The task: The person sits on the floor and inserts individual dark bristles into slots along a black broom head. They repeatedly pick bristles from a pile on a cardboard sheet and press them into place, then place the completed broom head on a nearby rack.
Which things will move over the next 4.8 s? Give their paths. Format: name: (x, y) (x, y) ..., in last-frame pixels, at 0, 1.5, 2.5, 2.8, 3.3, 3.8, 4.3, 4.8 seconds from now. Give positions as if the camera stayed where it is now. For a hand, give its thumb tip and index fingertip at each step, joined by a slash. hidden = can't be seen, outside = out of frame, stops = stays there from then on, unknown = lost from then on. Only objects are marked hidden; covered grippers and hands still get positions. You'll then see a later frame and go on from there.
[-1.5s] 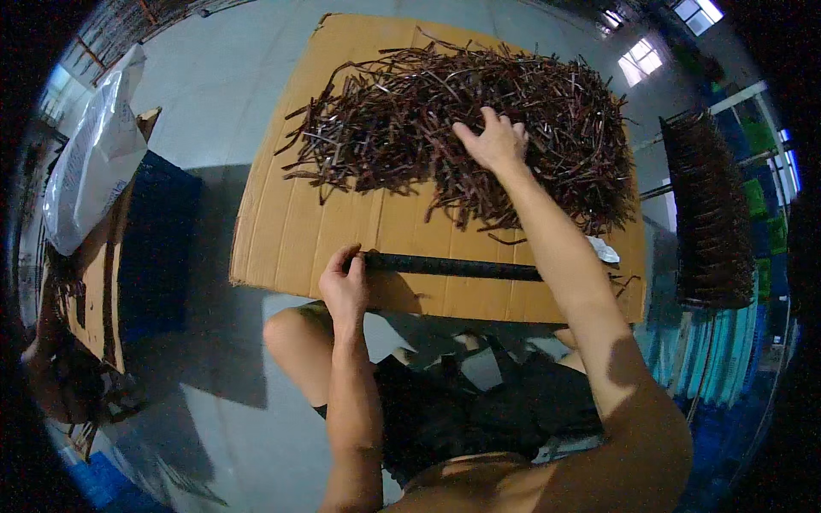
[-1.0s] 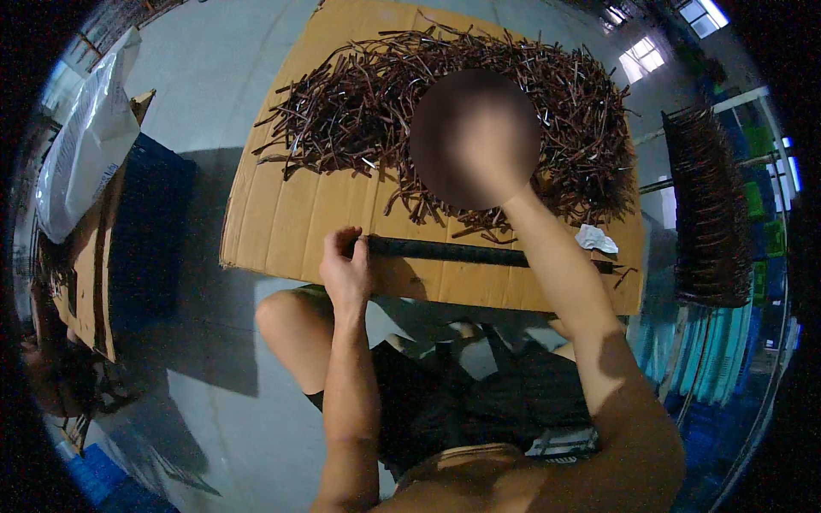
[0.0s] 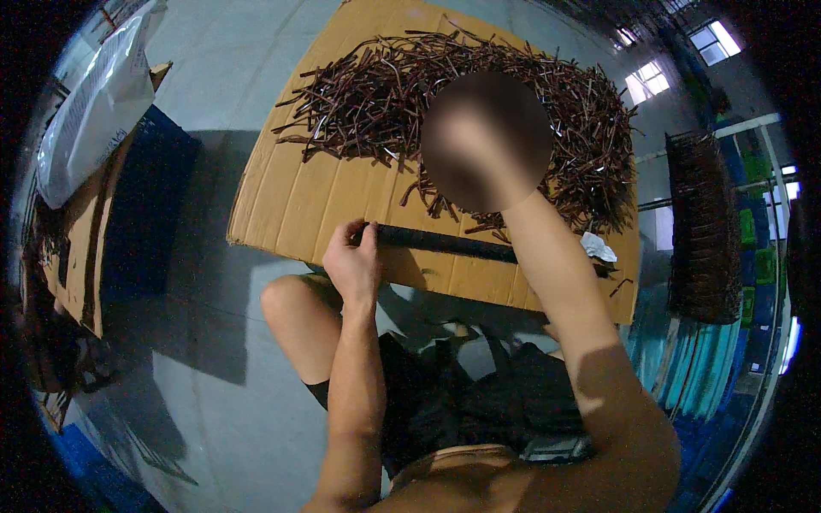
long black slotted strip: (488, 250) (488, 250) (469, 244) (467, 243) (467, 241) (455, 238) stops
dark brown bent bristle: hidden (367, 179) (332, 173) stops
dark brown bent bristle: hidden (403, 190) (352, 176) stops
dark brown bent bristle: hidden hidden (383, 179) (384, 180) (371, 192) (364, 174) stops
left hand: (368, 223)/(359, 223) (383, 219)/(375, 220) (368, 213)/(360, 211) (369, 212)/(364, 215) (367, 214)/(362, 215) (377, 216)/(368, 211) (383, 209)/(373, 211) (380, 212)/(375, 214)
right hand: (438, 121)/(436, 104) (391, 199)/(389, 193) (374, 192)/(378, 184) (371, 201)/(376, 193) (365, 203)/(369, 195) (429, 149)/(432, 138) (415, 192)/(409, 187) (385, 193)/(397, 193)

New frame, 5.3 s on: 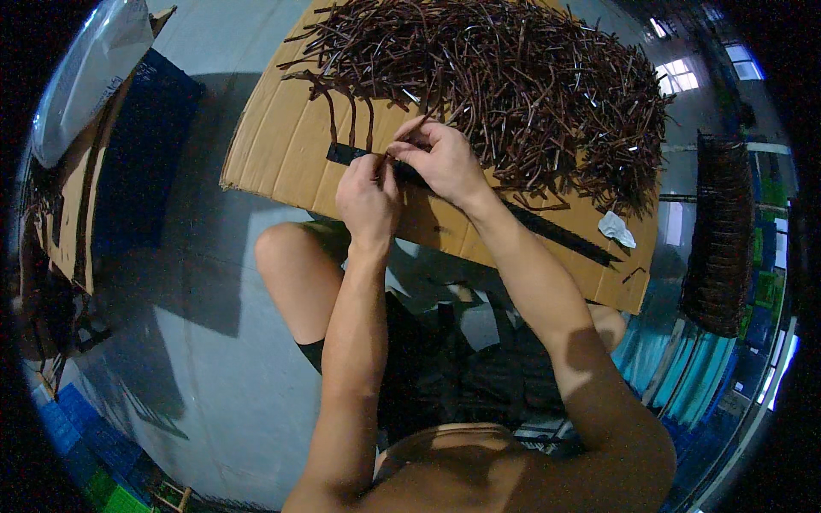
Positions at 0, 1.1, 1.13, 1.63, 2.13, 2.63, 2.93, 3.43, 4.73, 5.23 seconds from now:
long black slotted strip: (475, 200) (455, 191) (455, 192) (465, 193) (471, 199) (456, 189) (452, 188) (453, 191) (451, 210) (448, 209)
dark brown bent bristle: (330, 110) (309, 106) (309, 108) (304, 104) (293, 104) (286, 97) (290, 97) (288, 100) (332, 91) (319, 94)
dark brown bent bristle: (353, 114) (330, 109) (330, 111) (325, 108) (312, 106) (305, 100) (311, 100) (308, 103) (348, 99) (336, 101)
dark brown bent bristle: (371, 119) (348, 112) (348, 114) (343, 113) (330, 111) (325, 104) (329, 104) (326, 108) (364, 108) (352, 109)
dark brown bent bristle: (408, 132) (371, 117) (370, 118) (365, 118) (350, 116) (345, 109) (348, 109) (346, 112) (382, 116) (370, 117)
dark brown bent bristle: hidden (428, 106) (422, 113) (405, 130) (373, 120) (366, 115) (369, 115) (369, 117) (400, 125) (389, 125)
dark brown bent bristle: hidden hidden hidden hidden hidden hidden (418, 96) (409, 133) (421, 131) (411, 133)
dark brown bent bristle: hidden hidden hidden hidden hidden hidden hidden hidden (496, 161) (437, 156)
left hand: (387, 161)/(379, 161) (384, 161)/(378, 161) (385, 160)/(378, 161) (384, 161)/(379, 165) (379, 159)/(373, 163) (387, 160)/(377, 156) (389, 159)/(379, 155) (387, 160)/(382, 161) (421, 176)/(412, 172) (413, 177)/(407, 176)
right hand: (394, 146)/(394, 142) (425, 114)/(426, 109) (419, 119)/(421, 114) (401, 135)/(403, 132) (386, 143)/(384, 133) (438, 136)/(432, 125) (428, 111)/(426, 100) (402, 142)/(399, 135) (494, 164)/(491, 161) (430, 168)/(429, 160)

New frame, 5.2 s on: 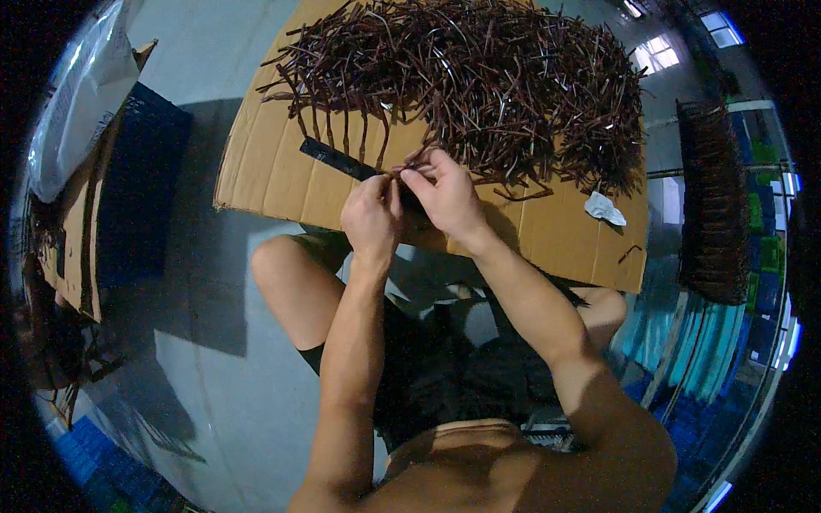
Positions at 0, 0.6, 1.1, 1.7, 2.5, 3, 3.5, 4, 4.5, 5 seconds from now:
dark brown bent bristle: (296, 112) (293, 110) (291, 103) (298, 108) (292, 115) (295, 108) (274, 99) (267, 97) (268, 99) (260, 95)
dark brown bent bristle: (313, 117) (308, 115) (306, 109) (314, 112) (305, 118) (311, 114) (290, 105) (283, 101) (283, 104) (276, 101)
dark brown bent bristle: (328, 123) (323, 120) (322, 115) (328, 119) (320, 123) (326, 119) (303, 110) (296, 106) (296, 109) (288, 105)
dark brown bent bristle: (346, 128) (340, 126) (339, 122) (346, 125) (337, 129) (342, 125) (318, 116) (311, 113) (310, 115) (302, 112)
dark brown bent bristle: (364, 133) (358, 133) (356, 129) (363, 131) (355, 133) (360, 132) (334, 123) (326, 121) (326, 124) (316, 118)
dark brown bent bristle: (386, 139) (378, 138) (376, 135) (385, 137) (375, 138) (379, 137) (351, 130) (342, 128) (343, 129) (333, 124)
dark brown bent bristle: (413, 158) (414, 153) (393, 143) (401, 143) (392, 144) (395, 144) (366, 137) (358, 135) (359, 136) (347, 131)
dark brown bent bristle: hidden hidden hidden (503, 165) (416, 149) (416, 151) (384, 144) (376, 142) (379, 144) (366, 138)
dark brown bent bristle: hidden hidden hidden hidden hidden (449, 169) (403, 151) (396, 150) (399, 151) (384, 146)
dark brown bent bristle: hidden hidden hidden hidden hidden hidden hidden (481, 178) (435, 172) (402, 154)
left hand: (393, 180)/(387, 180) (391, 179)/(383, 176) (390, 184)/(381, 181) (409, 189)/(400, 185) (407, 193)/(395, 187) (420, 198)/(414, 193) (399, 191)/(389, 191) (406, 193)/(398, 190) (409, 195)/(403, 192) (398, 191)/(389, 191)
right hand: (408, 170)/(405, 163) (401, 169)/(406, 163) (416, 161)/(412, 143) (498, 155)/(500, 162) (408, 176)/(417, 169) (430, 174)/(436, 173) (469, 181)/(466, 166) (475, 187)/(471, 177) (426, 182)/(425, 175) (431, 171)/(431, 163)

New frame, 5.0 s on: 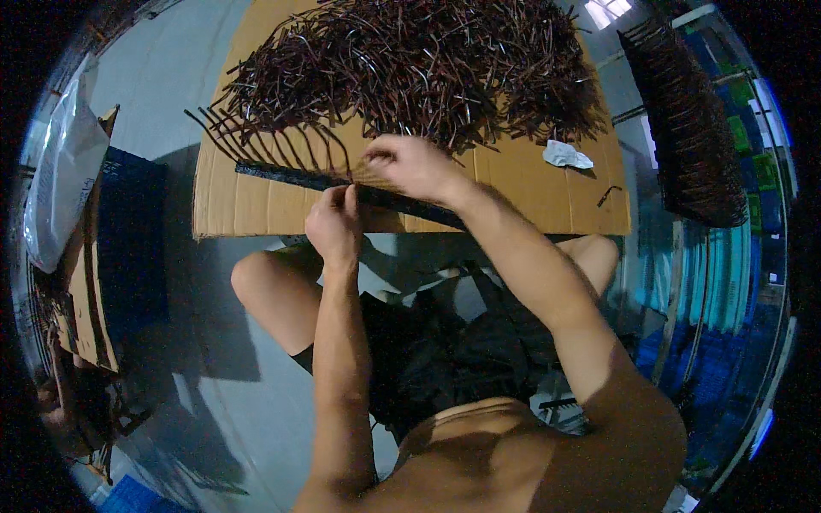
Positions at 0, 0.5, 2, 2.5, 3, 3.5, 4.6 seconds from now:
long black slotted strip: (375, 196) (371, 198) (355, 194) (347, 192) stops
dark brown bent bristle: (209, 133) (203, 136) (194, 134) stops
dark brown bent bristle: (223, 135) (217, 137) (206, 133) stops
dark brown bent bristle: (235, 136) (228, 137) (217, 133) stops
dark brown bent bristle: (248, 139) (240, 139) (229, 134) stops
dark brown bent bristle: (262, 141) (254, 141) (242, 137) (240, 138) stops
dark brown bent bristle: (277, 142) (270, 144) (256, 138) (254, 140) stops
dark brown bent bristle: (291, 145) (285, 147) (271, 140) (269, 143) (266, 144) stops
dark brown bent bristle: (309, 147) (303, 149) (288, 142) (286, 146) (283, 146) stops
dark brown bent bristle: (327, 150) (320, 150) (305, 145) (305, 147) (300, 148) stops
dark brown bent bristle: (345, 153) (338, 152) (323, 147) (323, 150) (318, 150) stops
dark brown bent bristle: hidden (391, 161) (341, 147) (342, 151) (337, 152) (336, 153) (330, 156)
dark brown bent bristle: hidden hidden (408, 146) (369, 159) (356, 159) stops
left hand: (349, 188)/(343, 190) (358, 189)/(353, 191) (358, 187)/(349, 184) (356, 187)/(352, 189) (360, 192)/(351, 192) (370, 193)/(364, 196) (385, 196)/(373, 194)
right hand: (372, 161)/(374, 154) (380, 166)/(391, 153) (403, 152)/(402, 151) (363, 169)/(362, 166) (367, 173)/(371, 164) (368, 176)/(377, 170) (405, 149)/(396, 152)

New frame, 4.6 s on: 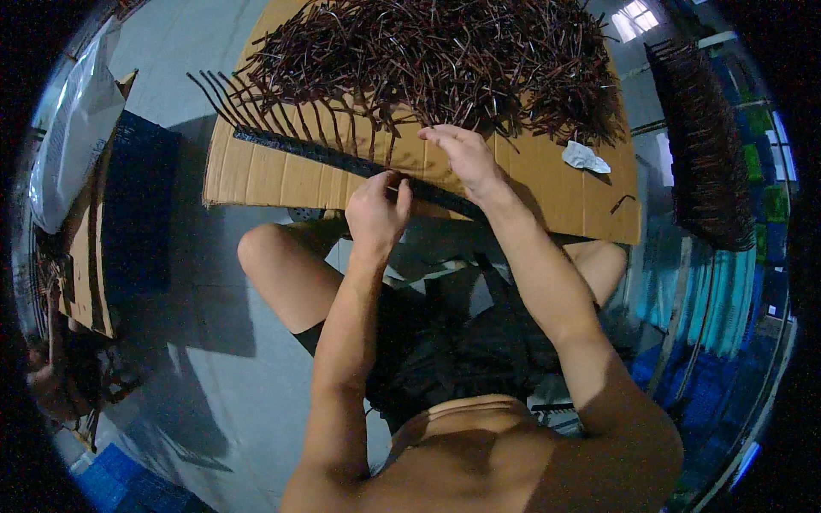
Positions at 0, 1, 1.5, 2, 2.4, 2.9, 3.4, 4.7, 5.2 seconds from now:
long black slotted strip: (368, 169) (372, 171) (374, 172) (368, 169) (365, 169) (354, 161) (358, 161) (352, 159) (346, 160)
dark brown bent bristle: (212, 100) (215, 99) (217, 97) (214, 97) (211, 100) (196, 91) (204, 90) (195, 89) (192, 93)
dark brown bent bristle: (223, 100) (226, 99) (228, 98) (226, 97) (222, 101) (206, 91) (215, 89) (205, 89) (202, 92)
dark brown bent bristle: (235, 101) (238, 101) (240, 100) (236, 98) (232, 102) (215, 92) (225, 91) (214, 89) (211, 93)
dark brown bent bristle: (246, 104) (249, 104) (251, 103) (248, 101) (244, 104) (226, 94) (235, 93) (224, 91) (221, 94)
dark brown bent bristle: (258, 108) (261, 108) (263, 107) (259, 105) (255, 107) (237, 96) (246, 96) (235, 93) (232, 96)
dark brown bent bristle: (272, 112) (274, 111) (276, 110) (272, 109) (268, 111) (248, 99) (257, 99) (246, 96) (243, 98)
dark brown bent bristle: (285, 115) (286, 115) (289, 114) (284, 112) (280, 114) (261, 102) (268, 103) (257, 100) (254, 102)
dark brown bent bristle: (300, 119) (300, 119) (303, 118) (300, 116) (294, 118) (274, 106) (283, 107) (269, 104) (266, 106)
dark brown bent bristle: (317, 123) (316, 123) (317, 122) (316, 121) (309, 123) (288, 110) (299, 112) (283, 108) (278, 111)
dark brown bent bristle: (335, 127) (333, 128) (332, 127) (334, 126) (325, 128) (305, 114) (315, 116) (297, 112) (291, 116)
dark brown bent bristle: (353, 132) (351, 132) (349, 131) (351, 132) (343, 133) (322, 119) (333, 122) (313, 116) (305, 120)
dark brown bent bristle: (373, 137) (370, 138) (367, 136) (370, 137) (363, 138) (342, 124) (350, 127) (330, 120) (323, 123)
dark brown bent bristle: (393, 141) (390, 142) (385, 139) (388, 143) (382, 143) (360, 129) (369, 131) (348, 126) (340, 128)
dark brown bent bristle: hidden (420, 150) (407, 140) hidden hidden hidden hidden hidden hidden
dark brown bent bristle: hidden hidden hidden (422, 149) (402, 148) hidden hidden hidden hidden
dark brown bent bristle: hidden hidden hidden hidden hidden (491, 124) (420, 142) (384, 136) (376, 137)
dark brown bent bristle: hidden hidden hidden hidden hidden hidden hidden (416, 146) (395, 139)
left hand: (405, 178)/(393, 175) (405, 179)/(398, 182) (401, 182)/(395, 178) (402, 177)/(395, 184) (399, 182)/(393, 176) (379, 169)/(369, 164) (400, 173)/(394, 170) (395, 178)/(390, 171) (389, 173)/(383, 174)
right hand: (430, 133)/(420, 135) (413, 152)/(413, 150) (397, 165)/(400, 160) (414, 148)/(413, 151) (400, 166)/(404, 161) (479, 133)/(492, 119) (415, 143)/(417, 142) (415, 142)/(414, 144) (399, 153)/(396, 141)

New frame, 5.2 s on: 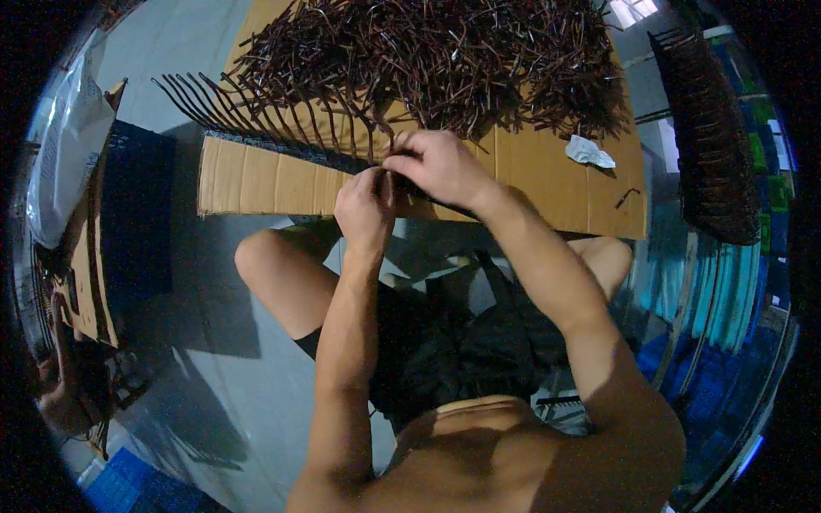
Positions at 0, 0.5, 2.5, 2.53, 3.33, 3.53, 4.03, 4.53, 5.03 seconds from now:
long black slotted strip: (340, 162) (333, 160) (335, 158) (336, 158) (327, 153) (323, 155) (327, 155) (324, 153) (311, 150)
dark brown bent bristle: (177, 103) (170, 101) (169, 101) (170, 101) (163, 95) (162, 99) (164, 98) (164, 98) (153, 98)
dark brown bent bristle: (187, 101) (180, 99) (179, 100) (180, 99) (173, 94) (171, 98) (175, 97) (173, 97) (163, 96)
dark brown bent bristle: (196, 101) (190, 99) (188, 99) (189, 99) (182, 94) (180, 98) (184, 97) (183, 98) (172, 95)
dark brown bent bristle: (207, 101) (200, 99) (198, 99) (199, 98) (191, 94) (189, 98) (193, 97) (192, 98) (181, 96)
dark brown bent bristle: (218, 103) (210, 100) (208, 99) (209, 99) (202, 94) (200, 98) (203, 97) (202, 99) (191, 97)
dark brown bent bristle: (314, 124) (298, 121) (298, 120) (298, 120) hidden hidden hidden hidden hidden
dark brown bent bristle: (332, 128) (315, 123) (314, 123) (315, 123) hidden hidden hidden hidden hidden
dark brown bent bristle: (371, 136) (352, 130) (351, 130) (352, 130) (331, 124) (328, 125) (330, 126) (327, 127) (319, 123)
dark brown bent bristle: (390, 139) (372, 135) (370, 135) (371, 135) (349, 129) (346, 129) (349, 130) (345, 132) (338, 127)
dark brown bent bristle: hidden (425, 133) (390, 138) (391, 138) (369, 134) (366, 135) (368, 135) (364, 135) (358, 132)
dark brown bent bristle: hidden hidden (425, 146) (424, 146) (387, 139) (386, 140) (388, 139) (385, 139) (378, 136)
dark brown bent bristle: hidden hidden hidden hidden (449, 120) (454, 127) (425, 145) (413, 153) hidden
left hand: (386, 173)/(379, 174) (388, 171)/(380, 169) (405, 179)/(398, 178) (404, 180)/(398, 179) (394, 172)/(388, 173) (399, 176)/(391, 173) (402, 175)/(394, 177) (401, 176)/(394, 177) (396, 175)/(386, 169)
right hand: (394, 154)/(391, 140) (423, 125)/(427, 124) (424, 146)/(417, 142) (422, 147)/(416, 143) (447, 124)/(452, 116) (446, 131)/(455, 123) (416, 158)/(422, 143) (404, 169)/(407, 159) (437, 131)/(428, 126)

